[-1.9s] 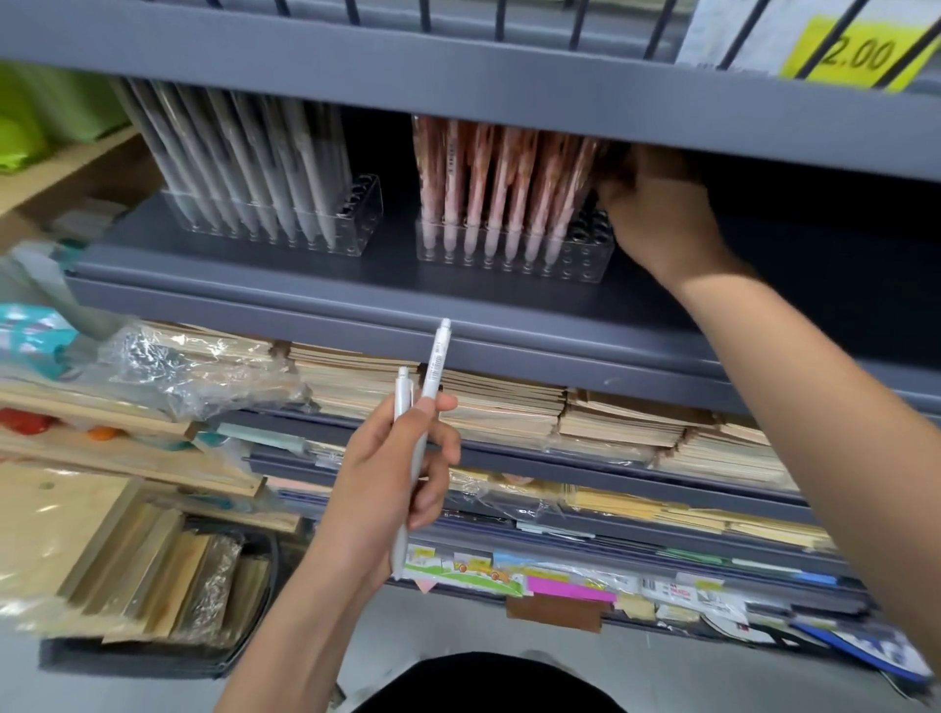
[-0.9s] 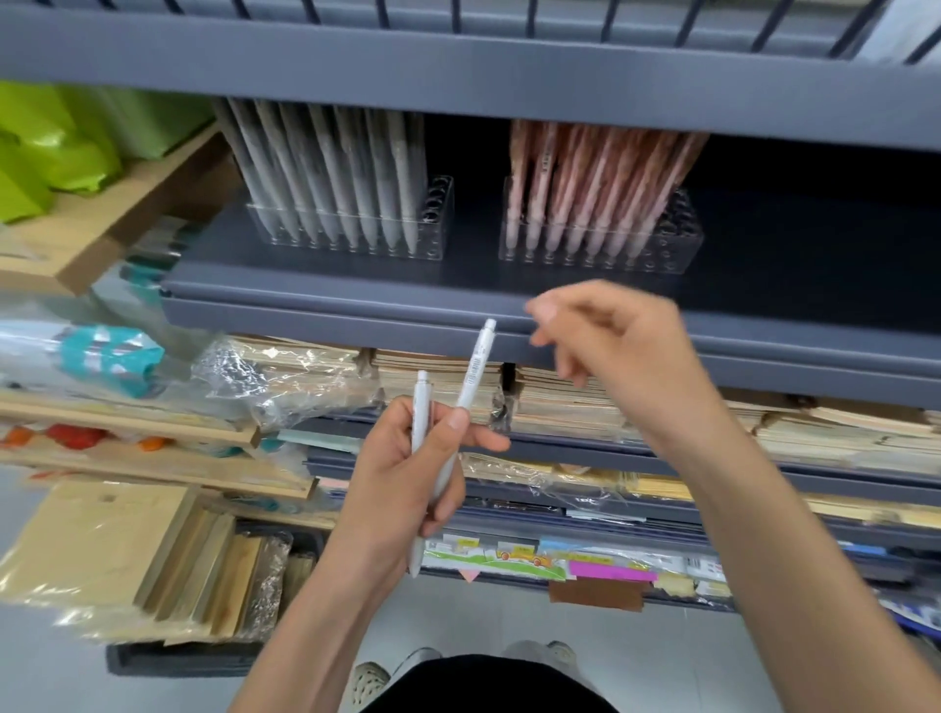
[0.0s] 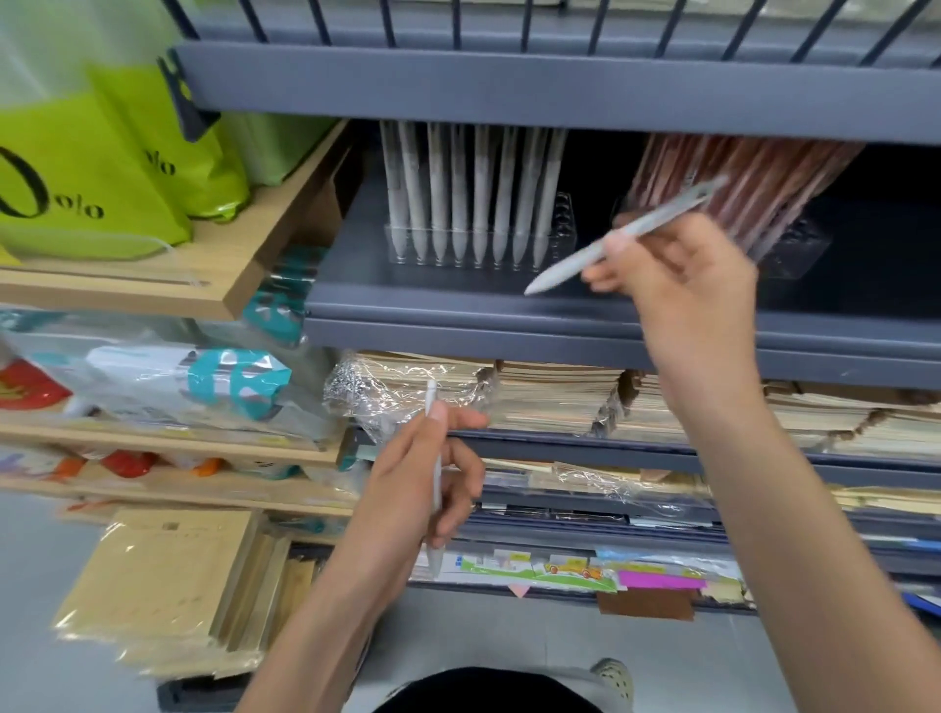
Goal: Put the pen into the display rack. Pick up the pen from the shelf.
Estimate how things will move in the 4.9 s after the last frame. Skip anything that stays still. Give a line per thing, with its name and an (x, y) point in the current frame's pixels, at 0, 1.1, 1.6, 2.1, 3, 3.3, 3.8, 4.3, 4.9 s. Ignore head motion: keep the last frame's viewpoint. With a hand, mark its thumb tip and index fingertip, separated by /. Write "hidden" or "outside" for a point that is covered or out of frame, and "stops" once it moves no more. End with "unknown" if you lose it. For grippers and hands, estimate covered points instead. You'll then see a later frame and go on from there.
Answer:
white pen: (625, 235) hidden (574, 176) (574, 176) hidden hidden hidden hidden hidden
white pen: (435, 470) (430, 449) (490, 400) (567, 324) (571, 183) (570, 181) (571, 181) hidden hidden
left hand: (438, 403)/(486, 419) (427, 437)/(446, 428) (490, 416)/(494, 401) (519, 381)/(527, 358) (472, 331)/(461, 287) (472, 329)/(461, 287) (472, 330)/(463, 290) (418, 399)/(449, 402) outside
right hand: (612, 239)/(617, 226) (593, 154)/(605, 123) (520, 340)/(513, 330) (562, 336)/(556, 318) (579, 159)/(588, 159) (579, 176)/(581, 174) (584, 180)/(581, 175) (693, 374)/(673, 372) outside

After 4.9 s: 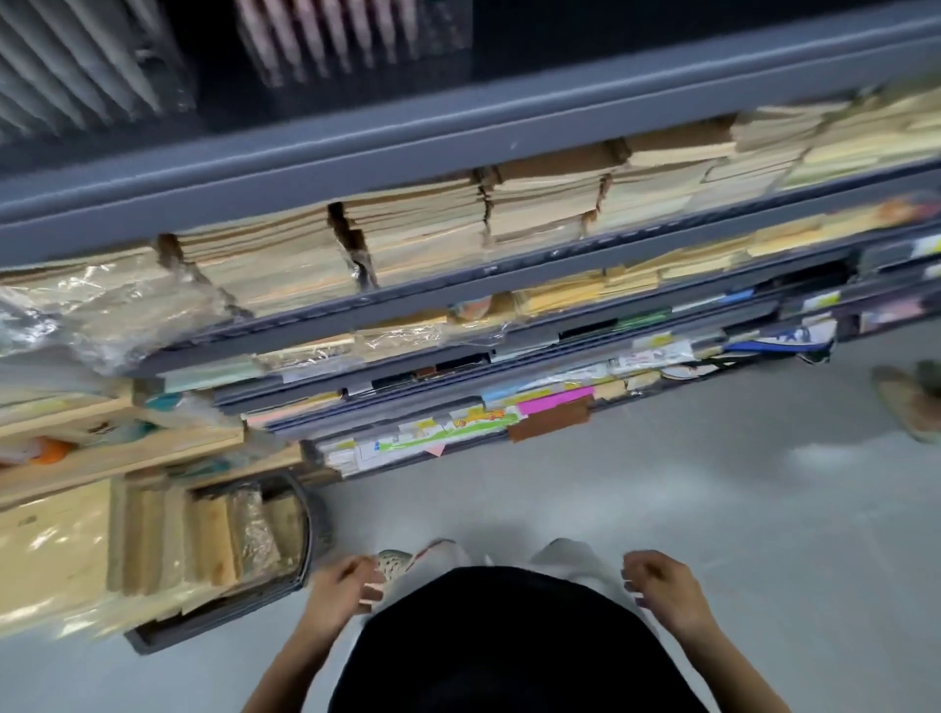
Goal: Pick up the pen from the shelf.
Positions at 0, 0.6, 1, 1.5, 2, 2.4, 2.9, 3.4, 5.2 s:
left hand: (370, 565)/(378, 577) (583, 427)/(595, 432) (923, 100)/(918, 106) outside outside outside outside outside outside
right hand: (638, 581)/(622, 583) (848, 488)/(849, 474) outside outside outside outside outside outside outside

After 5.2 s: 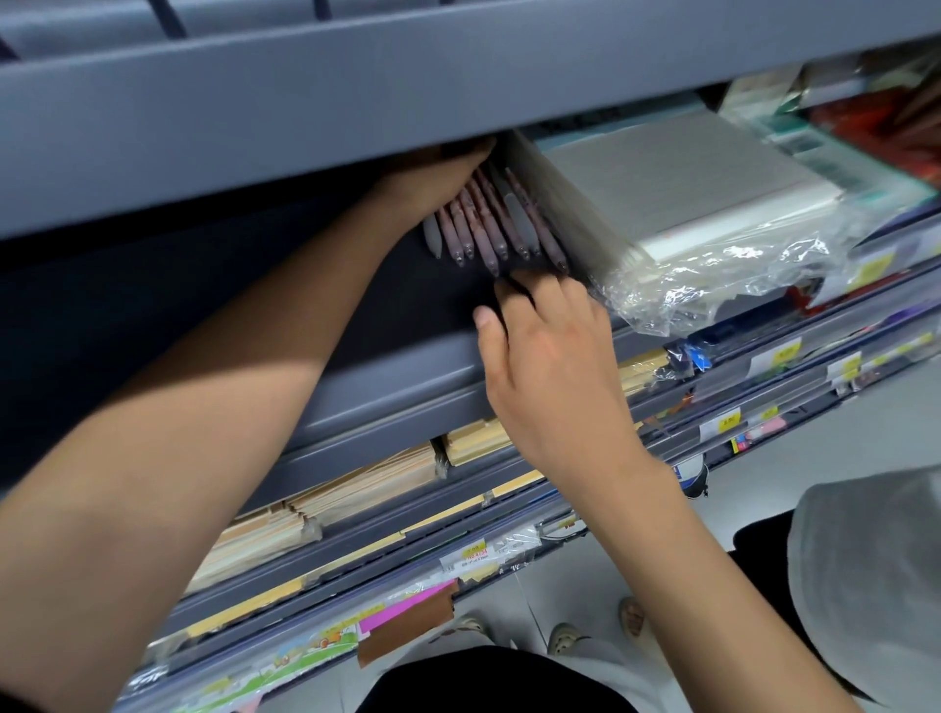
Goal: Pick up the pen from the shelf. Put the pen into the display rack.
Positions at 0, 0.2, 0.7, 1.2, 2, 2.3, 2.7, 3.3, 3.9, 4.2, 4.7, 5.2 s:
bunch of pink and grey pens: (476, 218) (480, 222) (479, 225) (491, 233) (434, 228) (414, 235) (393, 221) (230, 578) outside hidden hidden outside
pink pen: (540, 225) (540, 225) (540, 225) (540, 225) (527, 222) (500, 213) (515, 251) (476, 434) outside hidden hidden outside
left hand: (494, 132)/(468, 144) (516, 156)/(500, 157) (508, 153)/(499, 166) (522, 217)/(530, 258) (467, 208)/(443, 132) (462, 207)/(424, 235) (411, 233)/(402, 207) (292, 545)/(282, 526) outside unknown
right hand: (492, 306)/(506, 310) (463, 311)/(495, 315) (523, 305)/(540, 316) (545, 318)/(548, 307) (533, 311)/(547, 282) (535, 264)/(532, 244) (533, 287)/(542, 302) (471, 515)/(459, 480) outside outside outside outside

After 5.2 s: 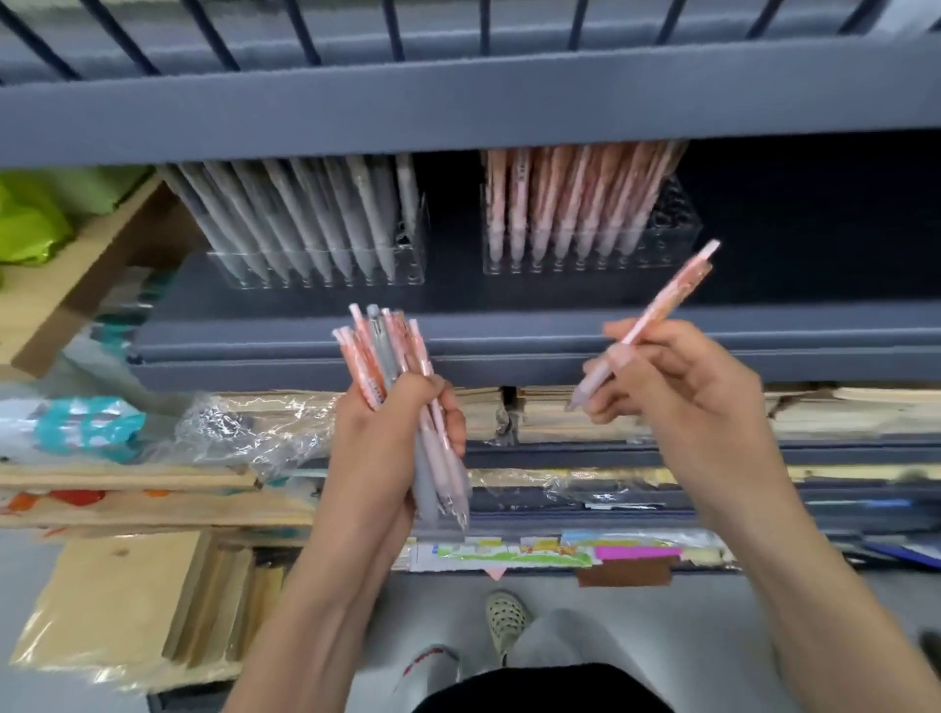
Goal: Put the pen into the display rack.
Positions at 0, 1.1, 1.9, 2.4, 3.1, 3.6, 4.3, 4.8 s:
bunch of pink and grey pens: (404, 409) (537, 440) (564, 453) (622, 438) (601, 436) (575, 437) (554, 448) (611, 460)
pink pen: (644, 323) (675, 161) (676, 172) hidden hidden hidden hidden hidden
pink pen: hidden hidden (603, 438) (671, 432) (740, 284) (694, 167) (675, 177) hidden
pink pen: hidden hidden hidden hidden (660, 445) (629, 436) (607, 455) (691, 439)
left hand: (443, 385)/(450, 391) (573, 405)/(566, 392) (623, 433)/(591, 412) (688, 415)/(683, 396) (661, 407)/(641, 393) (631, 399)/(611, 399) (599, 417)/(580, 406) (670, 417)/(671, 406)
right hand: (616, 350)/(603, 339) (687, 162)/(675, 160) (703, 192)/(690, 199) (682, 358)/(681, 368) (738, 271)/(714, 286) (708, 153)/(707, 152) (710, 173)/(704, 186) (665, 349)/(659, 358)

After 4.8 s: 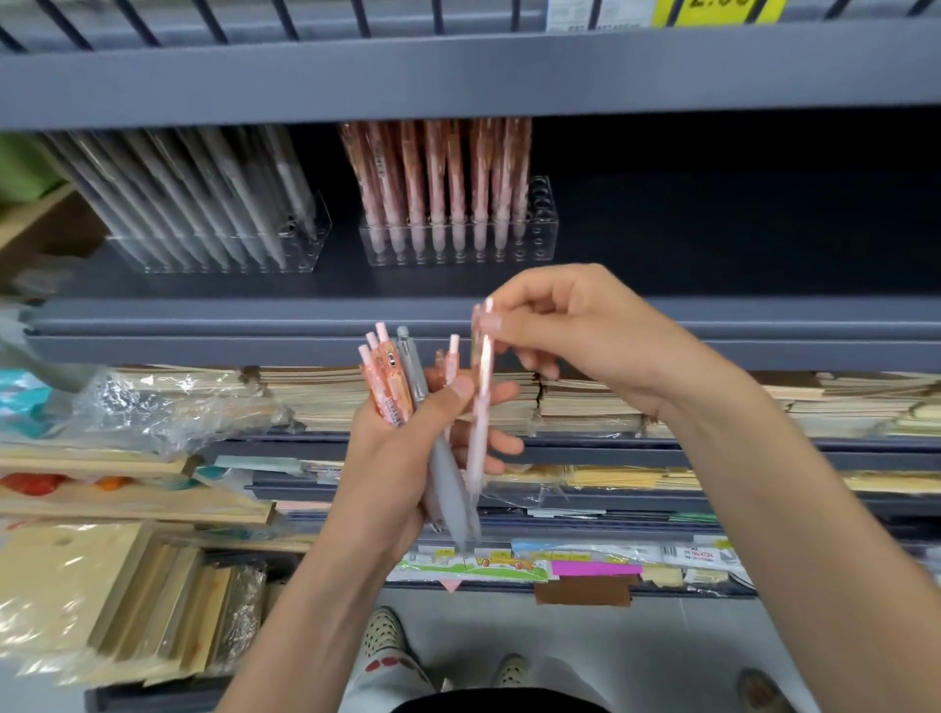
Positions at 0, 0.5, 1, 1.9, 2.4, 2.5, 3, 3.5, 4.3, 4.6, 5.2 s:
bunch of pink and grey pens: (422, 423) (424, 418) (413, 415) (422, 428) (437, 431) (439, 434) (431, 440) (413, 457) (432, 446) (463, 452) (441, 465)
pink pen: (481, 400) (540, 269) (543, 174) (525, 183) hidden hidden hidden hidden hidden hidden hidden
pink pen: (451, 368) (443, 363) (438, 362) (465, 388) (524, 345) (522, 353) (629, 210) (554, 155) (540, 169) (540, 169) hidden
pink pen: hidden hidden hidden hidden hidden hidden hidden hidden (439, 438) (485, 442) (650, 166)
left hand: (474, 383)/(490, 377) (465, 381)/(487, 380) (450, 378)/(448, 374) (468, 404)/(480, 385) (480, 406)/(477, 402) (482, 410)/(479, 402) (482, 395)/(479, 413) (418, 416)/(430, 418) (447, 400)/(462, 409) (510, 408)/(512, 412) (462, 414)/(481, 417)
right hand: (482, 324)/(482, 334) (535, 273)/(529, 262) (547, 162)/(552, 144) (475, 333)/(477, 336) (565, 255)/(558, 264) (555, 265)/(549, 270) (612, 220)/(619, 199) (582, 133)/(564, 140) (579, 204)/(568, 209) (497, 350)/(495, 370) (665, 161)/(680, 145)

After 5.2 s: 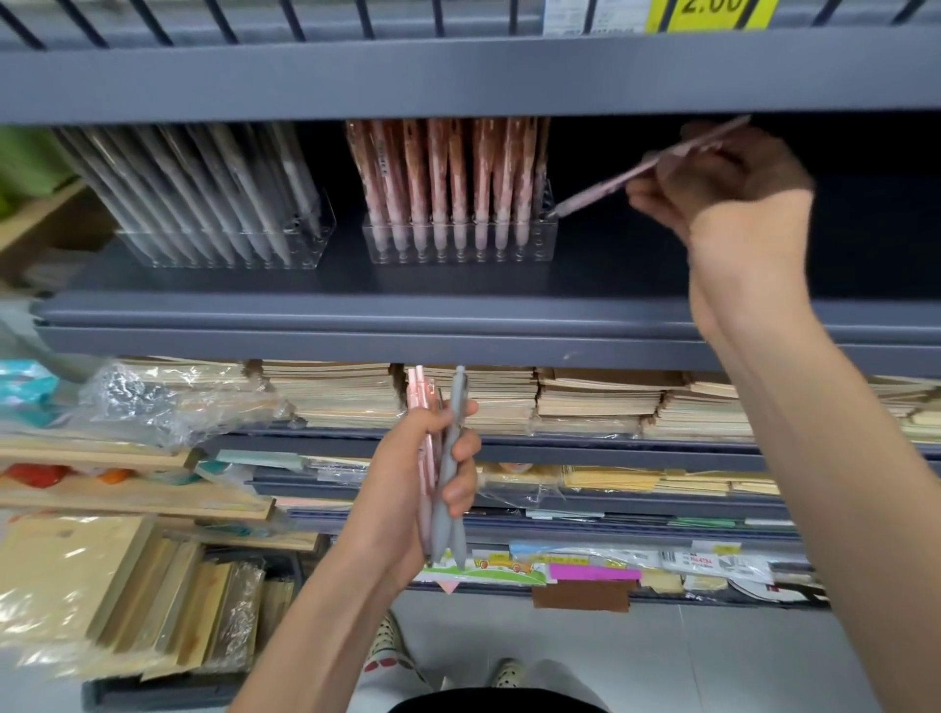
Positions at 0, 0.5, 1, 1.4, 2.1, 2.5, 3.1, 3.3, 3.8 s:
bunch of pink and grey pens: (438, 459) (420, 470) (439, 463) (439, 443) (464, 443) (447, 444) (431, 438) (425, 442) (454, 436)
pink pen: (647, 168) (557, 166) (544, 173) (540, 173) hidden hidden hidden hidden hidden
pink pen: hidden (407, 466) (440, 459) (444, 442) (503, 382) (612, 195) (546, 181) (546, 182) (541, 175)
pink pen: hidden hidden (417, 400) (412, 388) (448, 381) (420, 390) (405, 388) (408, 418) (448, 422)
left hand: (459, 408)/(479, 413) (409, 419)/(464, 426) (443, 405)/(459, 421) (449, 388)/(458, 409) (491, 382)/(502, 407) (460, 396)/(472, 395) (443, 392)/(457, 414) (408, 375)/(447, 399) (453, 390)/(488, 392)
right hand: (662, 164)/(677, 148) (583, 119)/(580, 123) (556, 126)/(568, 83) (535, 268)/(531, 285) (530, 324)/(521, 321) (628, 201)/(636, 167) (559, 137)/(564, 120) (554, 140)/(566, 127) (464, 329)/(469, 338)

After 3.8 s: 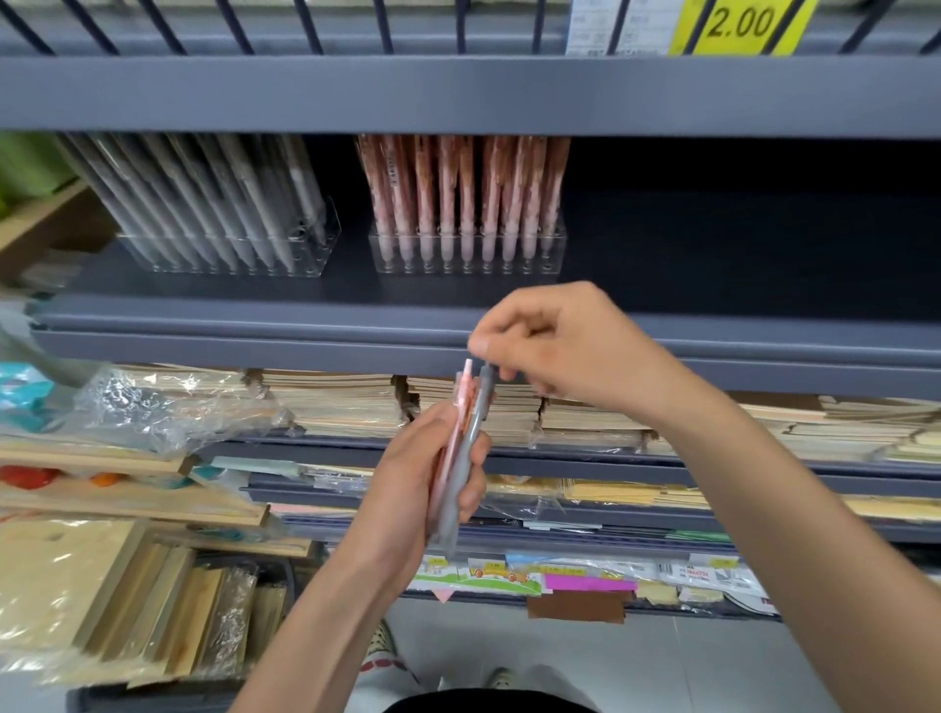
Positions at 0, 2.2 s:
bunch of pink and grey pens: (459, 453) (360, 424)
pink pen: (453, 438) (560, 203)
left hand: (459, 406)/(494, 408) (363, 401)/(383, 417)
right hand: (472, 344)/(476, 353) (585, 130)/(608, 103)

